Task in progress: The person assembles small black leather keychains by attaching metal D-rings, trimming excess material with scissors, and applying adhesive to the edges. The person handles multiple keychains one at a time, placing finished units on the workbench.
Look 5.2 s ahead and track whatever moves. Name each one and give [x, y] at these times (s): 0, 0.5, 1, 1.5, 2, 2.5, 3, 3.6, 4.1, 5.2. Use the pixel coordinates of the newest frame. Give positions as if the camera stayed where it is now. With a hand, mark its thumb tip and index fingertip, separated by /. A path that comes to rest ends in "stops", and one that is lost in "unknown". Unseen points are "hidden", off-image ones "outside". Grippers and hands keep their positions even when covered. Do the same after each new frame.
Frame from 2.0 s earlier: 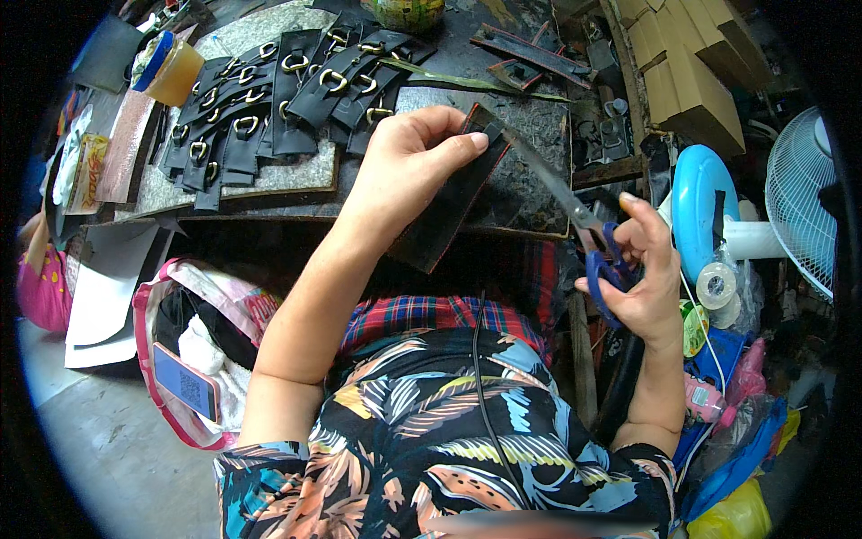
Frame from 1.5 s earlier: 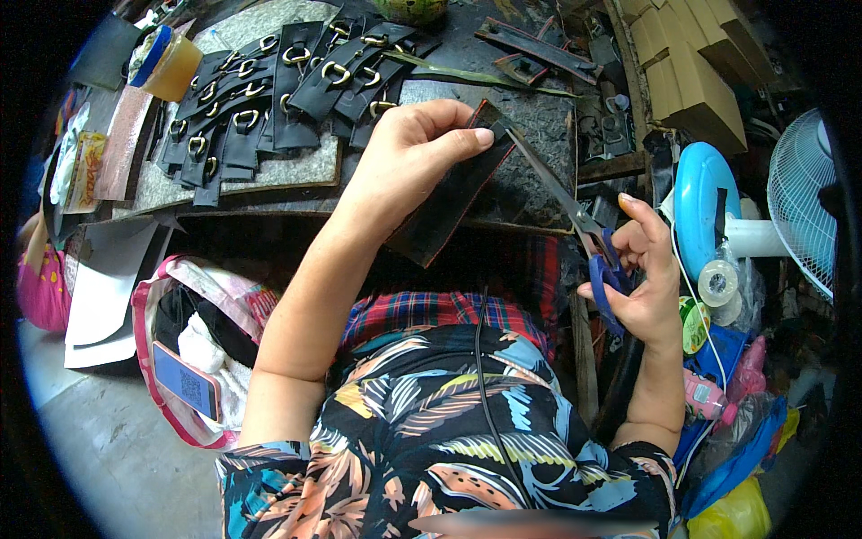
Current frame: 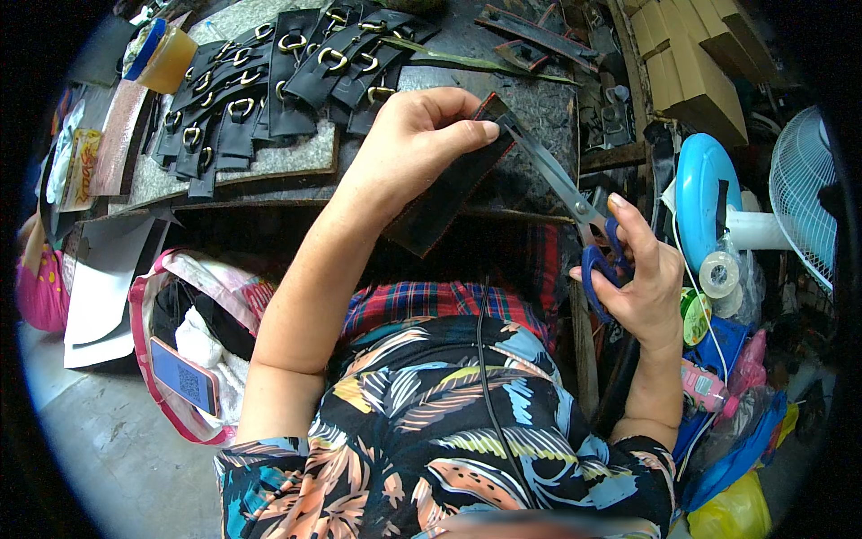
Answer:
blue-handled scissors: [590, 221] [587, 219] [579, 215] [579, 216] [574, 216] [565, 215] [576, 229] [577, 231] [576, 228] [586, 31]
right hand: [581, 269]/[618, 197] [573, 270]/[613, 178] [559, 267]/[599, 183] [563, 268]/[595, 185] [559, 271]/[590, 183] [571, 259]/[560, 205] [568, 292]/[612, 185] [567, 290]/[615, 185] [570, 287]/[601, 176] [588, 52]/[610, 3]

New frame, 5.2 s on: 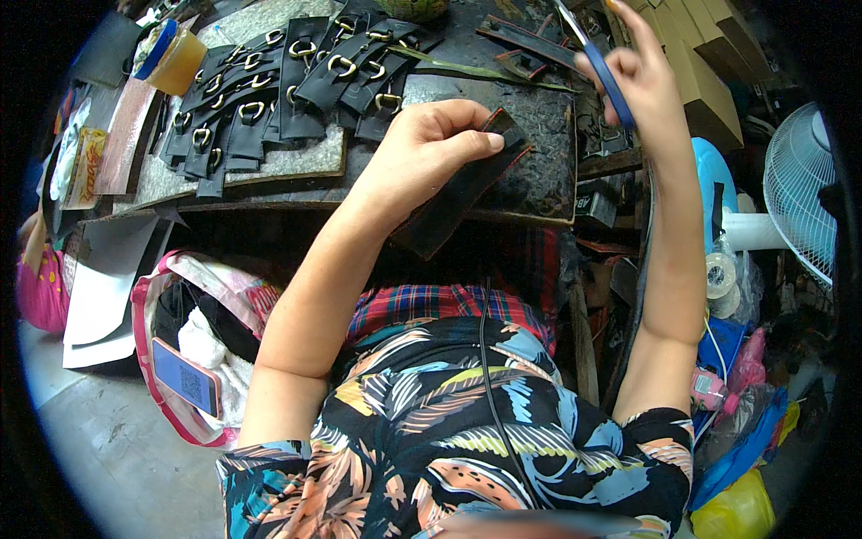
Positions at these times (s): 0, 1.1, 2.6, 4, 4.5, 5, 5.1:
blue-handled scissors: [582, 40] hidden [516, 18] stops
black leather strip with red stitching: [465, 186] [497, 164] [488, 182] [474, 207] [477, 210] [487, 204] [487, 198]
left hand: [496, 141]/[499, 148] [481, 141]/[468, 95] outside [510, 187]/[511, 178] [508, 192]/[515, 182] [511, 189]/[505, 180] [506, 182]/[498, 175]
right hand: [584, 60]/[606, 12] [537, 128]/[541, 67] outside [543, 186]/[579, 124] [542, 212]/[537, 173] [550, 224]/[529, 187] [549, 235]/[527, 197]

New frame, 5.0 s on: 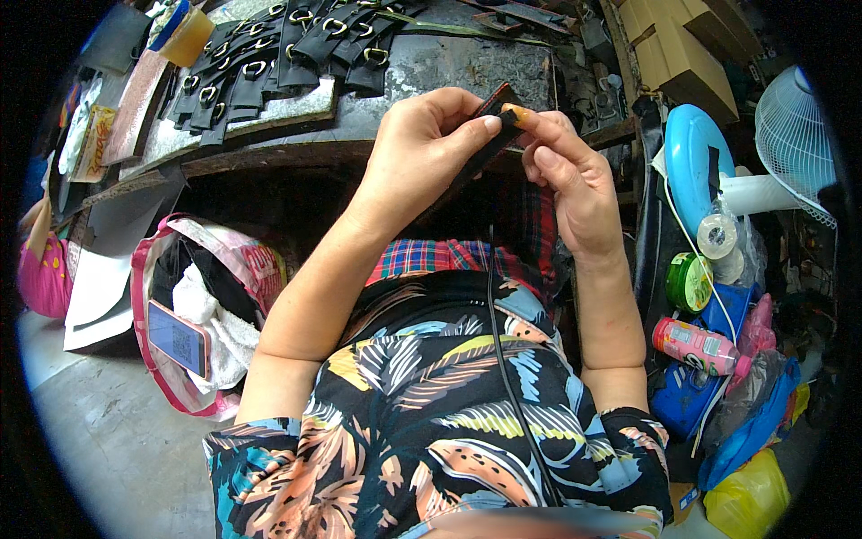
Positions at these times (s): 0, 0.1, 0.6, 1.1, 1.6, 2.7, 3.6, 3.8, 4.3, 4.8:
black leather strip with red stitching: [477, 155] [477, 150] [468, 90] [476, 150] [473, 157] [469, 159] [449, 20] outside outside outside
left hand: [495, 126]/[490, 123] [489, 121]/[484, 119] [442, 61]/[432, 48] [501, 113]/[495, 107] [502, 121]/[505, 112] [494, 127]/[500, 120] [429, 0]/outside [423, 1]/outside [454, 88]/[474, 53] [413, 14]/outside
right hand: [534, 153]/[511, 121] [532, 162]/[509, 129] [495, 146]/[522, 54] [548, 108]/[567, 32] [543, 140]/[528, 105] [533, 156]/[511, 104] [475, 27]/outside outside outside outside

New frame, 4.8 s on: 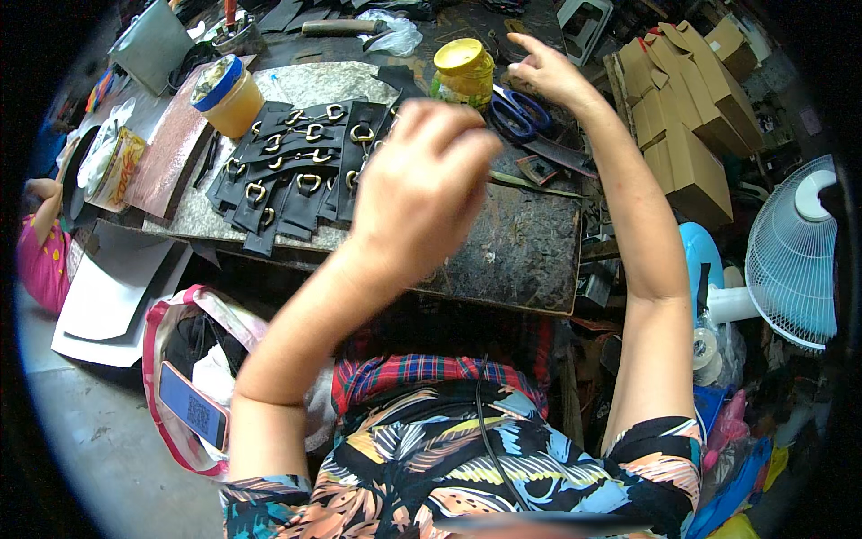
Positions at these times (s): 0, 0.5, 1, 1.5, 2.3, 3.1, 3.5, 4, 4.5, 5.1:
black leather strip with red stitching: hidden hidden hidden hidden [495, 258] [493, 271] [494, 283] [494, 286] [494, 256] [553, 286]
yellow jar lid: [458, 54] [469, 50] [457, 35] [472, 53] hidden hidden hidden hidden hidden hidden
left hand: [473, 169]/[485, 142] [470, 59]/[455, 48] [451, 38]/[440, 41] [455, 64]/[436, 49] [501, 243]/[514, 230] [516, 244]/[515, 243] [518, 257]/[517, 256] [526, 256]/[526, 253] [513, 211]/[516, 214] [519, 268]/[556, 222]
right hand: [505, 68]/[507, 34] [518, 67]/[508, 26] [498, 75]/[474, 56] [535, 95]/[502, 70] [540, 227]/[556, 160] [555, 259]/[552, 221] [547, 246]/[568, 195] [538, 283]/[534, 245] [553, 293]/[554, 232] [572, 294]/[592, 205]

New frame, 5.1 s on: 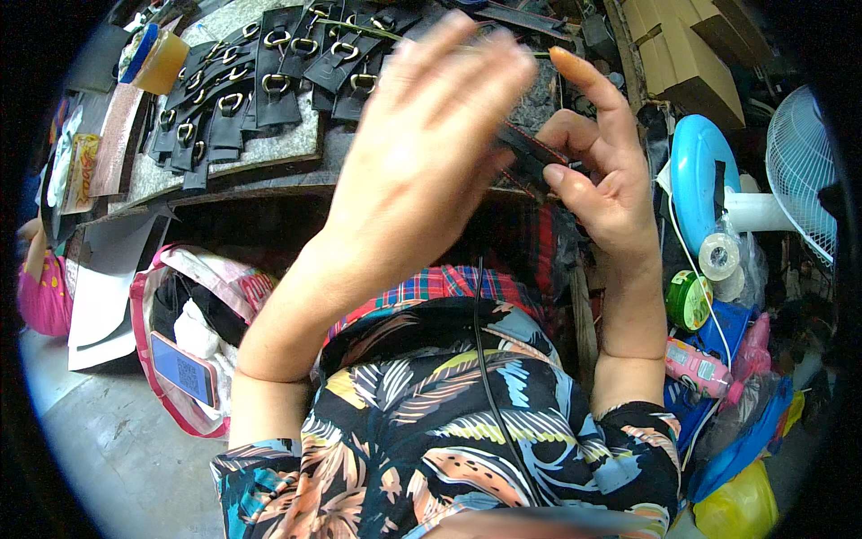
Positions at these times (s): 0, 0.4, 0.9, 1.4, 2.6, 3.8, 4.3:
black leather strip with red stitching: [528, 159] [467, 172] [458, 184] [455, 178] outside hidden hidden
long green leaf-like strip: [391, 35] [391, 35] [391, 35] [391, 35] [391, 35] [391, 35] [464, 60]
left hand: [476, 138]/[507, 65] [494, 142]/[486, 136] [494, 140]/[490, 133] [491, 136]/[488, 132] outside [370, 58]/[359, 34] [410, 114]/[418, 111]
right hand: [554, 168]/[563, 57] [563, 152]/[549, 104] [527, 184]/[503, 121] [536, 160]/[517, 115] outside outside [510, 95]/[547, 18]

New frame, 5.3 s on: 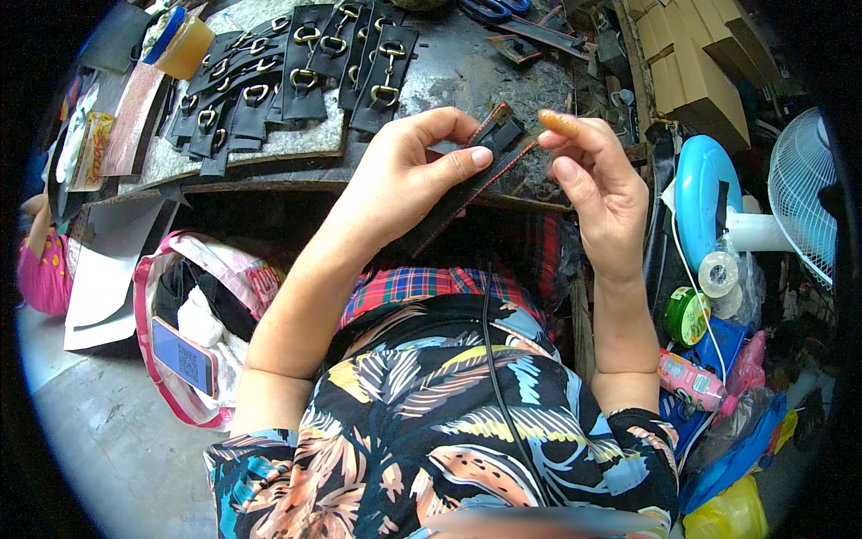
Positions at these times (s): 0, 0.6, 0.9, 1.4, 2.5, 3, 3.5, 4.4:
black leather strip with red stitching: [469, 181] [468, 182] [473, 179] [486, 126] [527, 143] [508, 161] [503, 161] [481, 165]
left hand: [487, 162]/[486, 150] [491, 157]/[497, 146] [489, 151]/[490, 146] [469, 81]/[470, 60] [519, 145]/[530, 110] [526, 144]/[515, 133] [523, 131]/[516, 128] [511, 128]/[511, 127]
right hand: [558, 156]/[547, 107] [522, 188]/[515, 139] [552, 184]/[516, 147] [518, 198]/[554, 105] [560, 153]/[579, 63] [575, 142]/[622, 75] [559, 149]/[592, 98] [522, 185]/[531, 126]

